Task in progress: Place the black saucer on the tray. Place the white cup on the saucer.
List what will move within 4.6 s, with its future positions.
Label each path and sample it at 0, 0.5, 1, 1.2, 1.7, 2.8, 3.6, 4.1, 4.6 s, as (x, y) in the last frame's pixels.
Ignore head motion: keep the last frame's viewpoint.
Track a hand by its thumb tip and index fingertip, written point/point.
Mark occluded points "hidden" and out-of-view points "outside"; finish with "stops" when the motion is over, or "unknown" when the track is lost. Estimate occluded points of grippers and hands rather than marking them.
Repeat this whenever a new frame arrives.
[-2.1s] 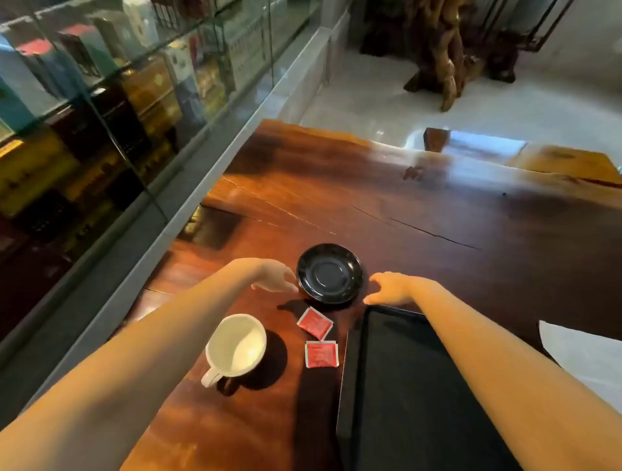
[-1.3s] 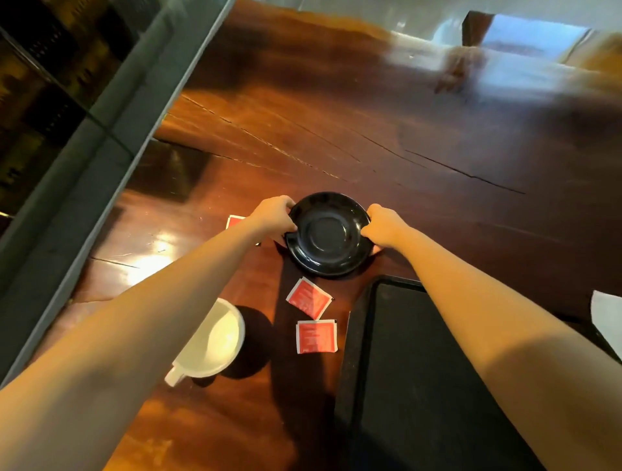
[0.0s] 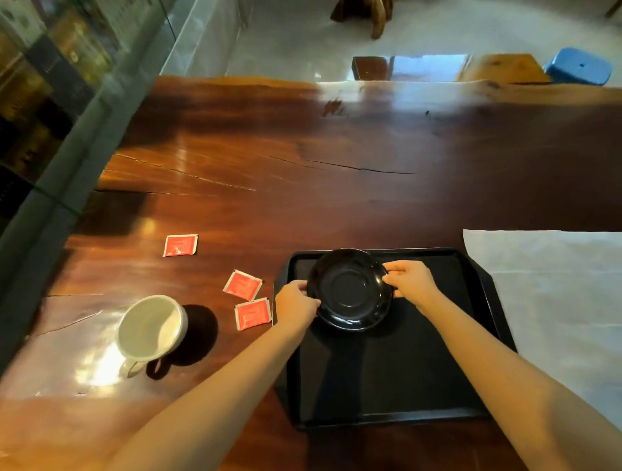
black saucer: (349, 288) (339, 293) (341, 293) (341, 293) (339, 310) stops
white cup: (152, 329) (152, 329) (152, 329) (152, 329) (152, 329) (156, 325) (168, 268) (302, 235) (346, 287)
left hand: (317, 304)/(314, 287) (304, 301)/(307, 294) (299, 299)/(300, 294) (296, 290)/(297, 281) (239, 292)/(235, 273) (145, 376)/(127, 342) (143, 305)/(145, 270) (276, 254)/(279, 225) (318, 293)/(327, 274)
right hand: (386, 280)/(381, 267) (377, 285)/(372, 272) (374, 287)/(371, 271) (373, 286)/(375, 262) (302, 263)/(299, 233) (183, 342)/(168, 306) (194, 298)/(176, 257) (309, 277)/(319, 217) (347, 322)/(362, 277)

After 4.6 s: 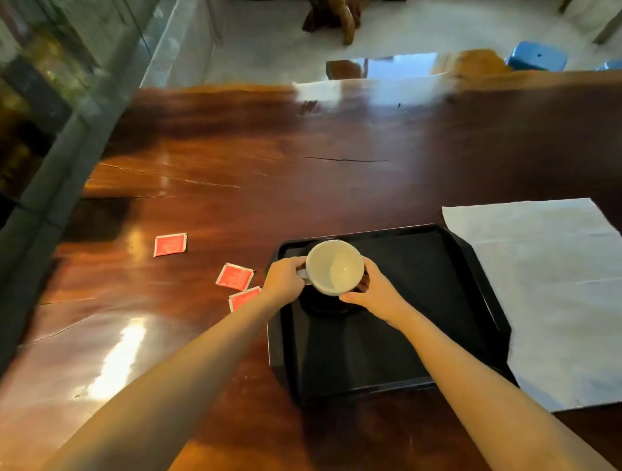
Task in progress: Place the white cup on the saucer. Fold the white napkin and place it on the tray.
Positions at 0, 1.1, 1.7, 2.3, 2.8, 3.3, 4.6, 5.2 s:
white cloth napkin: (549, 296) (549, 296) (549, 296) (580, 293) (574, 281) (584, 270) (542, 236) (543, 238)
left hand: (308, 275)/(315, 257) (360, 237)/(355, 220) (570, 337)/(550, 307) (577, 383)/(568, 335) (547, 363)/(544, 342) (559, 336)/(556, 331) (465, 206)/(455, 199) (514, 219)/(495, 202)
right hand: (338, 299)/(349, 257) (430, 286)/(428, 261) (587, 324)/(581, 295) outside outside outside (614, 185)/(611, 176) (529, 216)/(521, 197)

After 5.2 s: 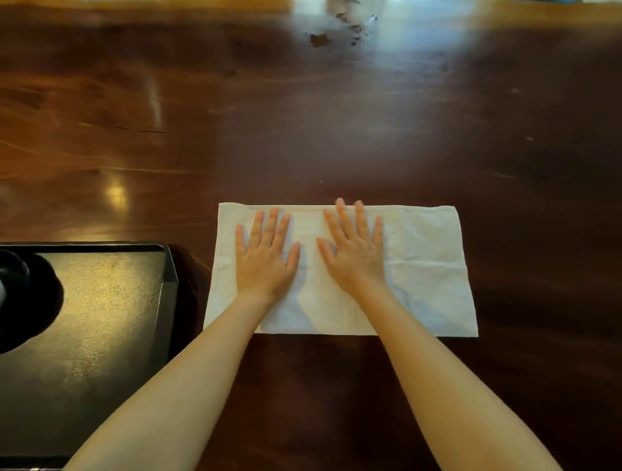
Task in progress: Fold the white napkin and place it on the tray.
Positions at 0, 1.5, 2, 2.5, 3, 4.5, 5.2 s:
white cloth napkin: (340, 272) (340, 272) (340, 272) (348, 284) (351, 282) (350, 266) (348, 266)
left hand: (294, 242)/(284, 213) (298, 298)/(284, 265) (280, 316)/(263, 276) (245, 342)/(269, 313) (249, 345)/(241, 331) (237, 240)/(228, 249) (318, 256)/(301, 223)
right hand: (323, 239)/(329, 208) (389, 236)/(407, 207) (384, 308)/(401, 271) (430, 347)/(425, 300) (470, 331)/(455, 307) (476, 244)/(487, 248) (341, 258)/(347, 223)

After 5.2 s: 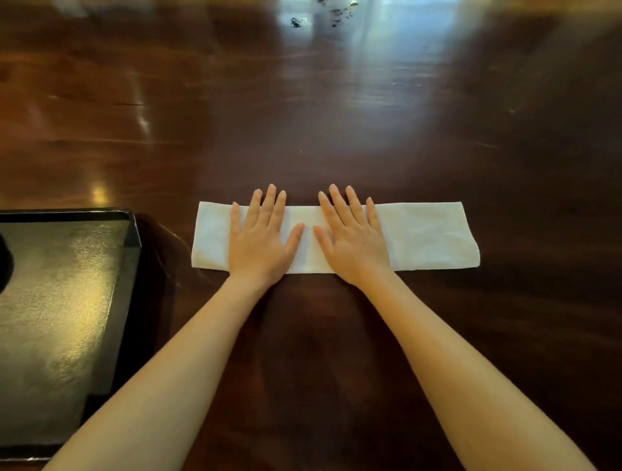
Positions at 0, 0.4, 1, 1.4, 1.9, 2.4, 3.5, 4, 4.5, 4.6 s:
white cloth napkin: (326, 238) (326, 238) (326, 238) (329, 236) (384, 130) outside (290, 329) (297, 284) (299, 269) (300, 263)
left hand: (296, 224)/(280, 192) (263, 226)/(241, 193) (266, 239)/(255, 202) (320, 275)/(319, 238) outside unknown
right hand: (321, 225)/(328, 191) (413, 224)/(425, 193) (467, 242)/(486, 228) (459, 246)/(461, 246) outside unknown

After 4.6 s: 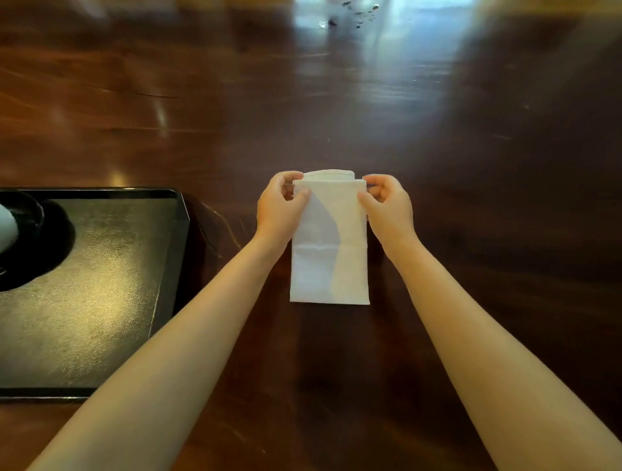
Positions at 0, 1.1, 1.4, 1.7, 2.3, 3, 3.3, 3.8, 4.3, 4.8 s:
white cloth napkin: (329, 240) (327, 225) (324, 215) (335, 219) (328, 220) (342, 244) (340, 245) (323, 248) (319, 251) (322, 237)
left hand: (304, 188)/(301, 175) (310, 174)/(304, 153) (304, 228)/(289, 204) (306, 227)/(287, 199) (317, 229)/(296, 200) (342, 246)/(330, 210) (338, 245)/(338, 210) (348, 340)/(342, 264) (312, 278)/(324, 270) (310, 223)/(298, 217)
right hand: (362, 187)/(363, 180) (351, 167)/(351, 168) (369, 176)/(371, 181) (377, 185)/(387, 169) (347, 202)/(349, 173) (387, 237)/(409, 220) (379, 224)/(378, 225) (371, 270)/(373, 256) (361, 274)/(338, 252) (338, 218)/(335, 212)

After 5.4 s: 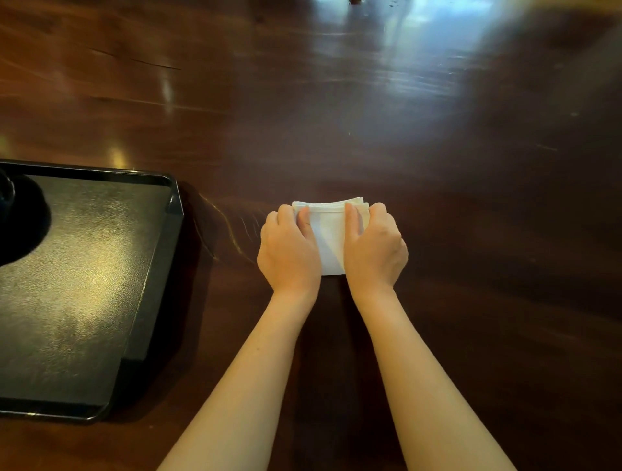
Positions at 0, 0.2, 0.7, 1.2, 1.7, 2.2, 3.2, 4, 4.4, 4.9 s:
white cloth napkin: (330, 237) (330, 239) (332, 239) (332, 239) (339, 232) (341, 231) outside (71, 221) (81, 226) (4, 236)
left hand: (298, 205)/(296, 222) (301, 216)/(290, 201) (318, 212)/(311, 180) (344, 272)/(333, 209) (324, 253)/(335, 233) (330, 210)/(351, 203) outside (55, 249)/(47, 213) (68, 253)/(54, 211) outside
right hand: (355, 202)/(366, 222) (355, 211)/(364, 188) (338, 215)/(340, 182) (349, 212)/(344, 182) (357, 210)/(348, 182) (377, 158)/(347, 178) (32, 203)/(21, 206) (90, 241)/(116, 214) (97, 251)/(132, 214) (63, 236)/(121, 195)

